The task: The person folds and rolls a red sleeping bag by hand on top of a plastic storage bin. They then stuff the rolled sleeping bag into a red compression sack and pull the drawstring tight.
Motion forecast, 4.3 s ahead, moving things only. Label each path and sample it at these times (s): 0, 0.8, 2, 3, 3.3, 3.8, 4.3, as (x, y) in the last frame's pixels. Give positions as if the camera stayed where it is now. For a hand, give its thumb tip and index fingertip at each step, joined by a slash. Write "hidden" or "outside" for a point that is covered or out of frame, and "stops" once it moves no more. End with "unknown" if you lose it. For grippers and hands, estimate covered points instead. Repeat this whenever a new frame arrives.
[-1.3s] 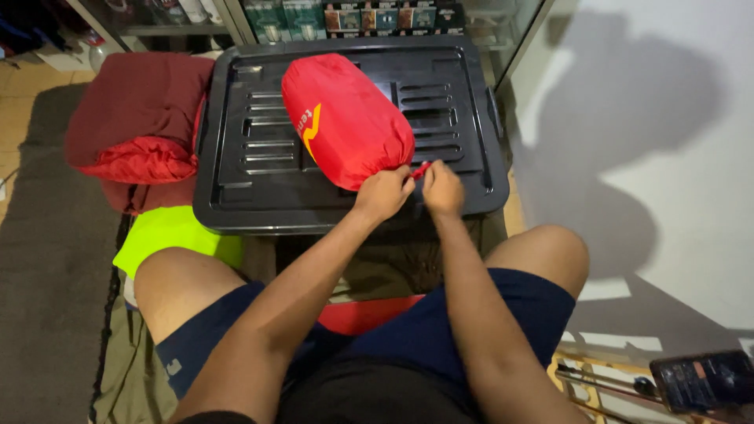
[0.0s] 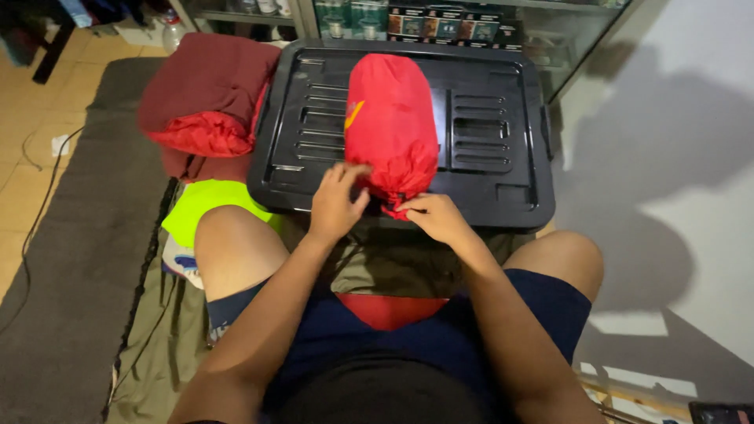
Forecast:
red compression sack with sleeping bag: (392, 130) (383, 130) (370, 124) (353, 153) (354, 154) (358, 151) (359, 150)
left hand: (366, 192)/(370, 171) (395, 204)/(376, 164) (387, 207)/(394, 174) (382, 210)/(382, 159) stops
right hand: (404, 212)/(398, 205) (409, 195)/(409, 192) (417, 165)/(423, 165) (428, 184)/(427, 179) (428, 181)/(432, 171) (432, 175)/(424, 174) (421, 176)/(429, 182)

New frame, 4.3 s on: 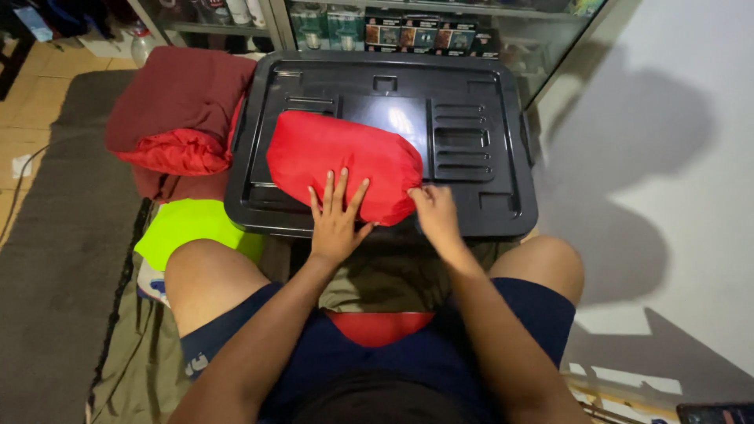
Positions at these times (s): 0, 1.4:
red compression sack with sleeping bag: (345, 166) (376, 175)
left hand: (375, 225)/(368, 181) (319, 158)/(300, 144)
right hand: (409, 191)/(417, 195) (438, 171)/(459, 146)

